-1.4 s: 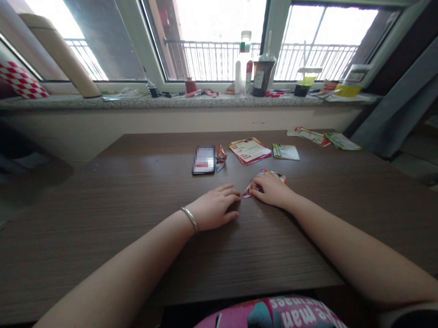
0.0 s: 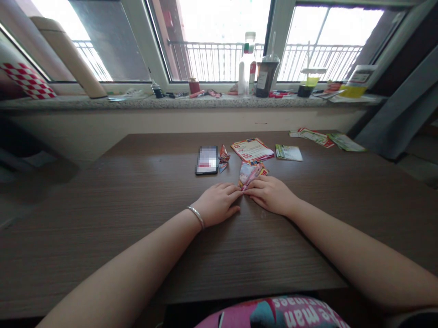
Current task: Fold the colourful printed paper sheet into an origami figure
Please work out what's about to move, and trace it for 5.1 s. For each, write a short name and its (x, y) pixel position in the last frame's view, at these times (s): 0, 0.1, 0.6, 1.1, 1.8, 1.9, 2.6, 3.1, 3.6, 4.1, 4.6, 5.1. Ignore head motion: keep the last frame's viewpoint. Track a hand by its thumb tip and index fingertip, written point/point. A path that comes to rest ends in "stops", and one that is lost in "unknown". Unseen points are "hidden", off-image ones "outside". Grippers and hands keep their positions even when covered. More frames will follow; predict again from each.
colourful printed origami paper: (251, 174) (251, 174) (251, 175) (249, 176) (249, 177) (249, 176) (248, 178) (249, 194) stops
right hand: (251, 197)/(243, 194) (251, 197)/(244, 194) (253, 193)/(245, 192) (257, 189)/(247, 191) (271, 180)/(261, 182) (272, 180)/(262, 182) (274, 176)/(269, 176) (257, 191)/(252, 186) (255, 189)/(253, 186) (255, 187)/(256, 189) (251, 187)/(253, 189) (250, 187)/(255, 189)

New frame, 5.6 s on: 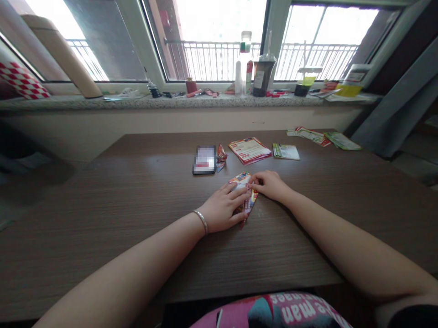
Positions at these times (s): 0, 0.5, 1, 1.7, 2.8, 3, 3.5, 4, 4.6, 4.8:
colourful printed origami paper: (248, 194) (249, 195) (240, 189) stops
left hand: (248, 216)/(254, 196) (247, 212)/(252, 196) (243, 209)/(246, 190) (244, 215)/(245, 189) (243, 219)/(244, 191) (243, 219)/(244, 191) (243, 218)/(245, 191) (244, 219)/(245, 190) (244, 221)/(246, 190) (243, 224)/(246, 189)
right hand: (249, 185)/(250, 185) (249, 184)/(252, 187) (249, 192)/(245, 192) (249, 210)/(243, 214) (260, 189)/(250, 193) (260, 186)/(251, 189) (254, 183)/(254, 176) (251, 180)/(258, 171) (244, 203)/(249, 177) (241, 215)/(245, 178)

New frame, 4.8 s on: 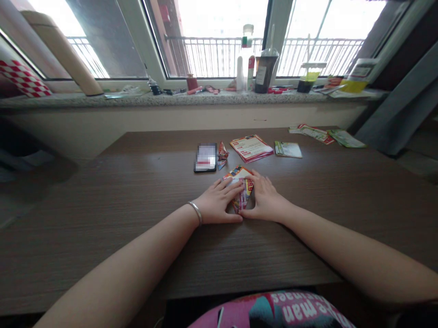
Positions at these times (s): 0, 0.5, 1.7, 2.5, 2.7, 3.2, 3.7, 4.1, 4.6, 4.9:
colourful printed origami paper: (244, 188) (243, 190) (241, 190) (239, 193) (243, 195) (245, 196) (242, 195) stops
left hand: (242, 223)/(246, 188) (241, 227)/(244, 188) (238, 211)/(238, 184) (233, 218)/(235, 187) (234, 218)/(235, 187) (239, 218)/(236, 184) (225, 180)/(226, 169) (229, 198)/(229, 190) (235, 214)/(242, 200) (233, 215)/(238, 201)
right hand: (240, 213)/(245, 176) (242, 205)/(251, 169) (252, 184)/(245, 175) (258, 176)/(252, 183) (257, 180)/(256, 189) (255, 198)/(249, 184) (252, 202)/(248, 183) (252, 201)/(248, 182) (252, 202)/(246, 183) (253, 203)/(245, 194)

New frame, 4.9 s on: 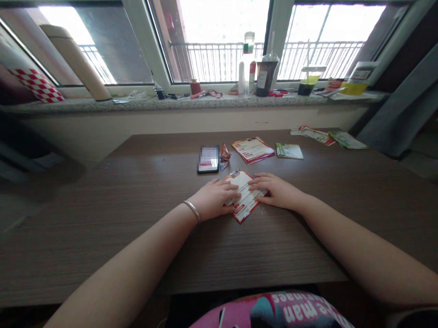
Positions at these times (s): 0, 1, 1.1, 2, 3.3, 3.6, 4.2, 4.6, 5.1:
colourful printed origami paper: (244, 193) (241, 188) (241, 188) (240, 181) (240, 182) (240, 182) (241, 182) (241, 181) (243, 176)
left hand: (238, 211)/(242, 198) (237, 203)/(237, 197) (237, 202)/(236, 198) (237, 207)/(235, 199) (233, 188)/(230, 192) (233, 186)/(230, 190) (233, 185)/(230, 187) (232, 186)/(233, 186) (239, 197)/(240, 190)
right hand: (256, 200)/(248, 191) (254, 205)/(245, 199) (254, 204)/(246, 200) (255, 193)/(251, 192) (253, 195)/(247, 193) (253, 194)/(247, 192) (253, 193)/(247, 191) (253, 192)/(247, 190) (254, 188)/(247, 186)

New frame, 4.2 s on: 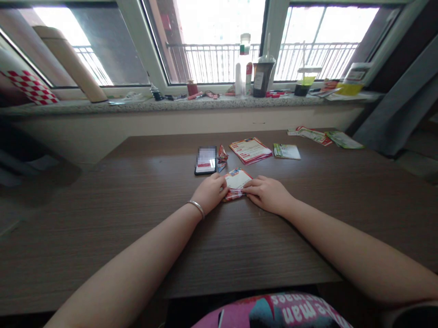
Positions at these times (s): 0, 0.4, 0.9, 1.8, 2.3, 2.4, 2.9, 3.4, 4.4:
left hand: (228, 187)/(225, 190) (227, 188)/(229, 188) (234, 199)/(236, 192) (234, 199)/(237, 189) (231, 199)/(232, 194) (231, 198)/(232, 193) (231, 196)/(235, 190) (236, 201)/(239, 189) (241, 205)/(245, 191)
right hand: (248, 195)/(242, 193) (248, 194)/(243, 192) (249, 190)/(243, 188) (255, 190)/(254, 191) (255, 189)/(254, 190) (256, 189)/(254, 190) (256, 187)/(253, 189) (257, 188)/(252, 189) (259, 192)/(252, 191)

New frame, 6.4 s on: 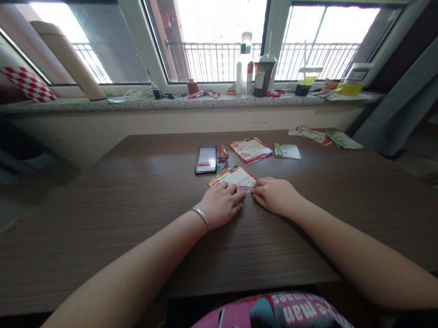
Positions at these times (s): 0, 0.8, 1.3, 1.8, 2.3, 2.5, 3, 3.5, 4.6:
colourful printed origami paper: (237, 179) (238, 182) (242, 181) (242, 179) (244, 179) (245, 179) (248, 178) (248, 178) (250, 197)
left hand: (243, 206)/(245, 196) (227, 204)/(228, 205) (230, 203)/(235, 206) (240, 207)/(245, 204) (241, 209)/(247, 201) (240, 210)/(248, 202) (239, 209)/(248, 204) (239, 208)/(248, 205) (238, 202)/(239, 200)
right hand: (253, 195)/(255, 196) (256, 196)/(257, 196) (260, 191)/(263, 193) (246, 193)/(252, 173) (245, 192)/(254, 169) (250, 190)/(260, 167) (263, 180)/(273, 161) (270, 175)/(278, 158) (261, 190)/(250, 183)

